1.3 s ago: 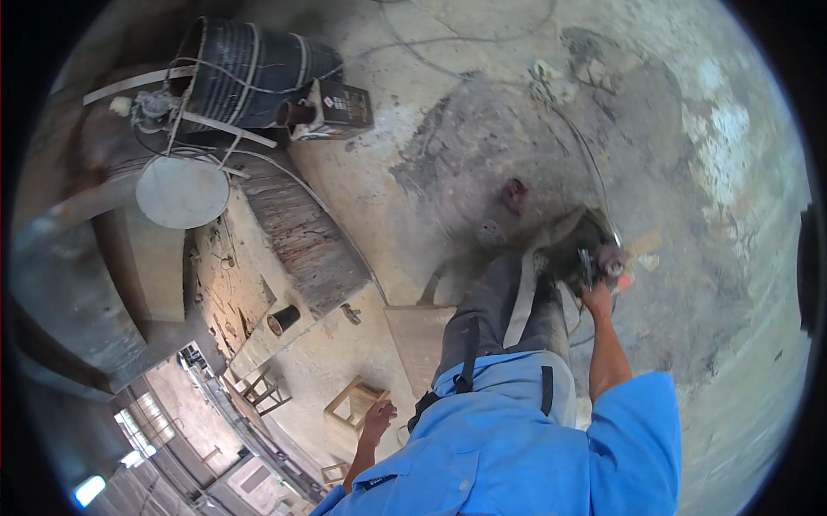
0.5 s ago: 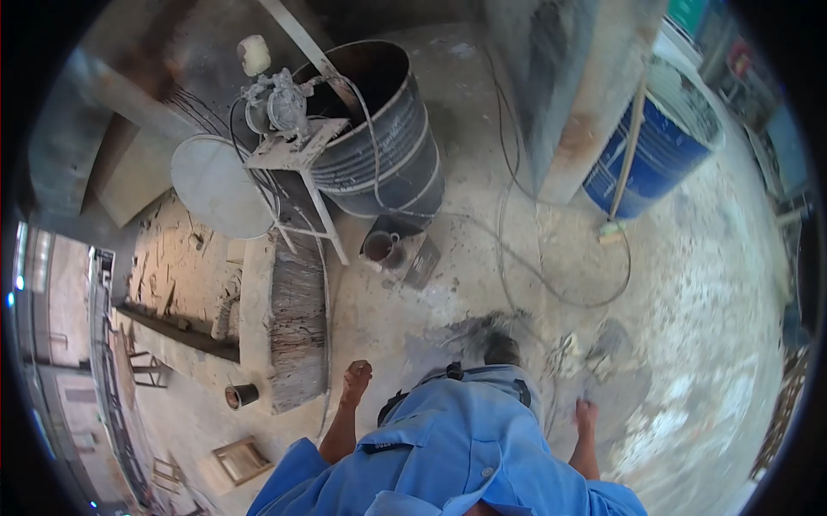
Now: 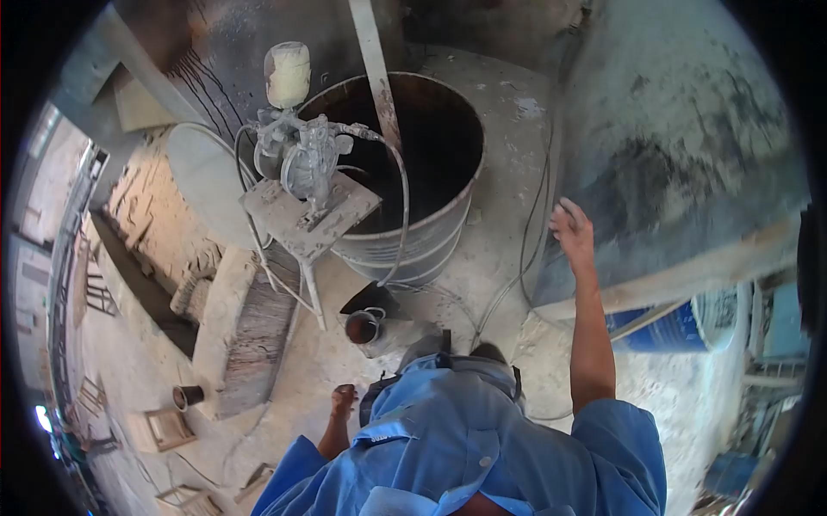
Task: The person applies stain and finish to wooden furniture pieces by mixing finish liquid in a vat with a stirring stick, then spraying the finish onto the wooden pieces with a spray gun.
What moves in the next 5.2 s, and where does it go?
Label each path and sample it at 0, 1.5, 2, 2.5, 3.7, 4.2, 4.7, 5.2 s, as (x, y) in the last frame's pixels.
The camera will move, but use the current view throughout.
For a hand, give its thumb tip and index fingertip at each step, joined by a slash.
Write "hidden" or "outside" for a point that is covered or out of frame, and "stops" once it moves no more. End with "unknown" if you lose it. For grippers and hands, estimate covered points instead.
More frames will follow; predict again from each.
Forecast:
long wooden stirring stick: (375, 67) (462, 73) (503, 218) (484, 82) (520, 118) (525, 97) (539, 142) (494, 89)
left hand: (353, 386)/(354, 387) (456, 417)/(457, 417) (456, 452)/(459, 449) (444, 426)/(447, 425) (449, 422)/(449, 421) (470, 420)/(473, 419) (465, 421)/(467, 420) (440, 390)/(449, 392)
right hand: (559, 212)/(562, 203) (508, 10)/(477, 25) (552, 173)/(504, 171) (526, 7)/(479, 32) (551, 92)/(504, 110) (570, 30)/(521, 53) (548, 127)/(522, 139) (541, 18)/(508, 50)

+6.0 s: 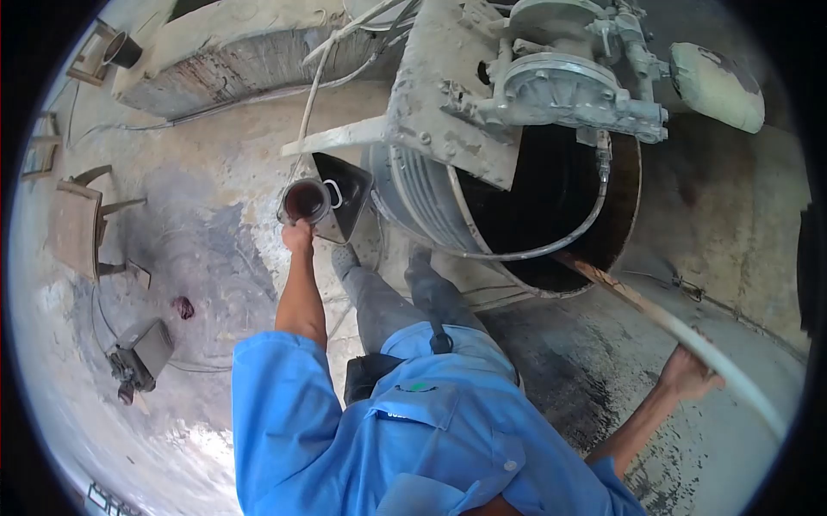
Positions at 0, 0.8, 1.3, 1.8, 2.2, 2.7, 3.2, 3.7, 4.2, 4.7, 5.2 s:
long wooden stirring stick: (672, 325) (648, 103) (625, 110) stops
stained plastic measuring jug: (305, 203) (405, 372) (609, 382) (638, 276) (596, 221) (525, 191) (492, 189) (478, 193) stops
left hand: (303, 216)/(307, 219) (384, 394)/(374, 384) (554, 404)/(543, 389) (605, 276)/(595, 274) (590, 261)/(580, 246) (552, 249)/(548, 239) (548, 258)/(539, 247) (542, 273)/(535, 254) (551, 258)/(539, 244) stops
right hand: (726, 389)/(719, 347) (713, 78)/(702, 72) (683, 89)/(674, 78) (657, 270)/(657, 251) (611, 211)/(611, 211) (525, 191)/(518, 184) (489, 196)/(485, 192) (474, 198)/(472, 198) (460, 208)/(462, 201) stops

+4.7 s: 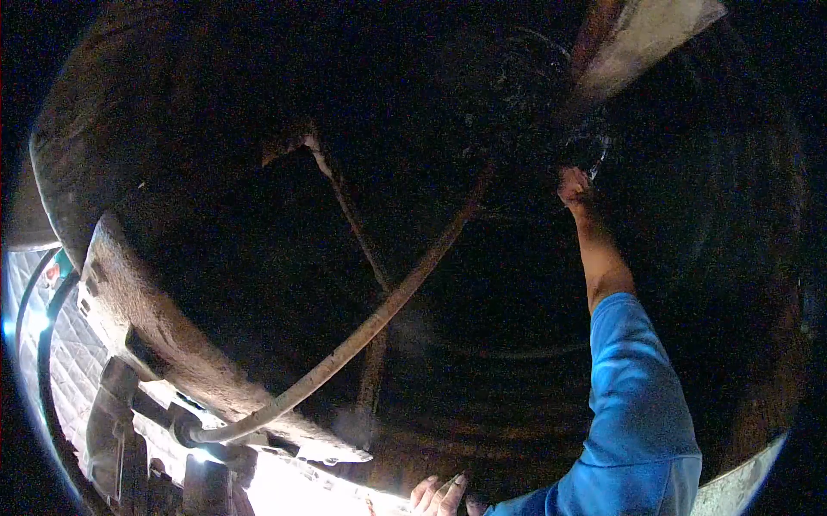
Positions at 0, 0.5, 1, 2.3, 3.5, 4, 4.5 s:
stained plastic measuring jug: (581, 152) (579, 160) (572, 178) (586, 149) (517, 210) (551, 313) (606, 494)
left hand: (471, 492)/(462, 477) (476, 491)/(470, 477) (489, 493)/(483, 481) (483, 495)/(479, 480) (456, 494)/(445, 486) outside (421, 455)/(417, 448)
right hand: (558, 176)/(558, 171) (554, 177)/(554, 172) (538, 185)/(540, 180) (558, 181)/(559, 159) (542, 219)/(533, 184) (597, 324)/(575, 263) outside/(657, 501)

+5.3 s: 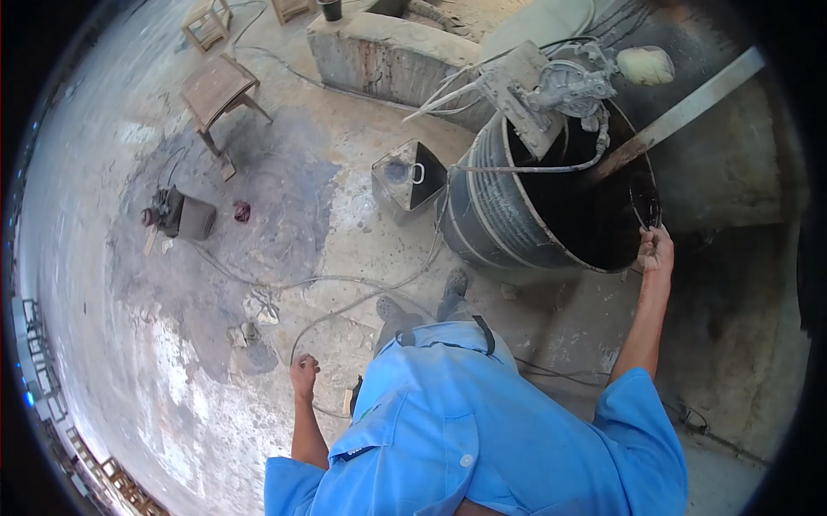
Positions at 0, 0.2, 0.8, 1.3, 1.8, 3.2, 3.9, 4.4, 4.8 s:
stained plastic measuring jug: (642, 206) (637, 195) (516, 118) (417, 135) (403, 153) hidden hidden hidden hidden
left hand: (310, 357)/(310, 356) (307, 370)/(308, 368) (318, 403)/(320, 401) (311, 441)/(314, 440) (232, 432)/(239, 437) (201, 359)/(209, 362) (163, 260)/(173, 265) (155, 221)/(165, 224) (137, 221)/(143, 227)
right hand: (651, 225)/(652, 222) (653, 219)/(653, 213) (566, 132)/(561, 119) (435, 147)/(437, 138) (409, 167)/(416, 161) (288, 178)/(293, 173) (151, 176)/(150, 178) (153, 195)/(151, 204) (145, 203)/(145, 207)

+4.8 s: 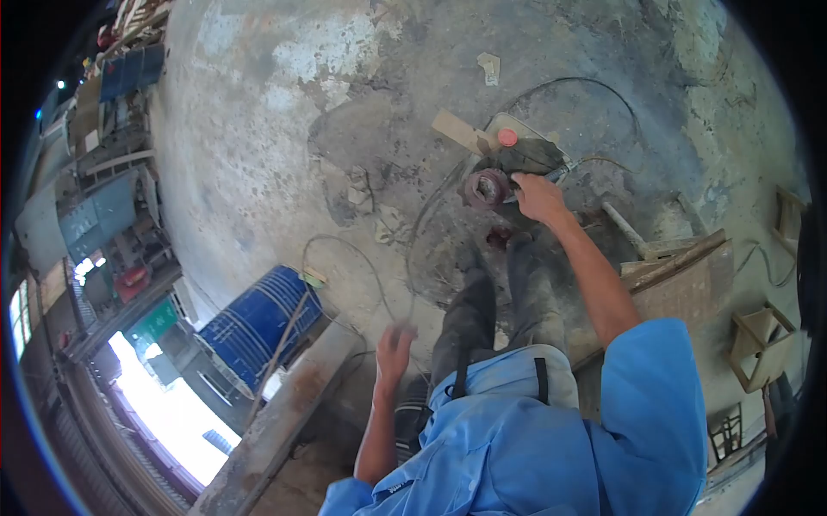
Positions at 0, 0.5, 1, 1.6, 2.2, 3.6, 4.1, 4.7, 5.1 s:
left hand: (411, 329)/(408, 320) (459, 189)/(457, 179) (467, 181)/(473, 179) (465, 176)/(470, 180) (468, 181)/(459, 180) (474, 176)/(476, 176) stops
right hand: (519, 196)/(515, 180) (488, 174)/(493, 165) (492, 185)/(490, 168) (476, 189)/(487, 166) (492, 183)/(493, 172) (478, 176)/(481, 169) stops

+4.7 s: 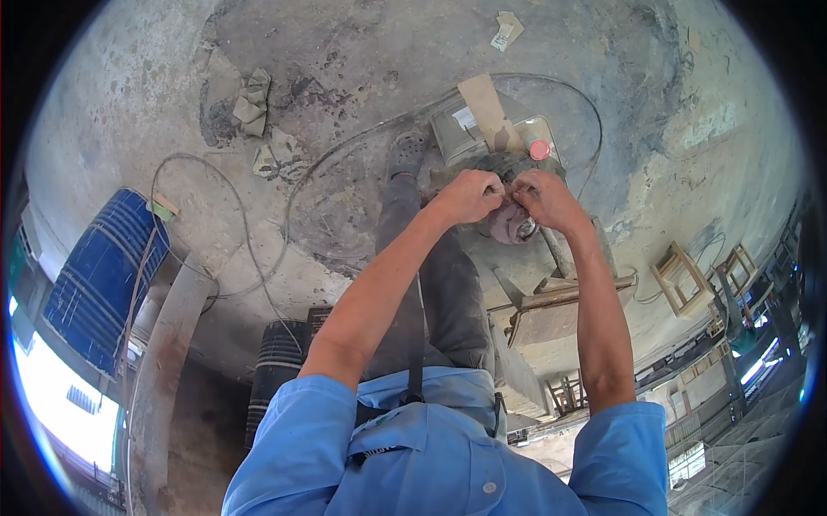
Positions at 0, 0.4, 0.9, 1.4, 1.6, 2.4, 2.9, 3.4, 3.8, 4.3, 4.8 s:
spray gun with metal cup: (521, 227) (520, 228) (519, 224) (520, 229) (518, 232) (527, 220) (484, 210) (516, 209) (515, 207) (522, 213) (527, 217)
maroon cloth strip: (508, 221) (506, 223) (506, 218) (505, 223) (503, 225) (517, 225) (491, 204) (513, 192) (615, 179) (532, 302) (563, 369)
left hand: (499, 200)/(498, 194) (499, 200)/(496, 193) (499, 191)/(496, 191) (494, 201)/(496, 197) (493, 206)/(493, 198) (509, 212)/(500, 191) (477, 202)/(478, 189) (520, 223)/(485, 194) (524, 225)/(480, 189) (520, 226)/(508, 180) (521, 237)/(512, 185)
right hand: (518, 196)/(517, 190) (518, 198)/(513, 194) (524, 195)/(520, 189) (517, 199)/(515, 196) (522, 206)/(517, 199) (510, 295)/(511, 292) (512, 218)/(509, 216) (569, 150)/(557, 149) (712, 172)/(699, 159) (563, 374)/(554, 377) (568, 390)/(561, 388)

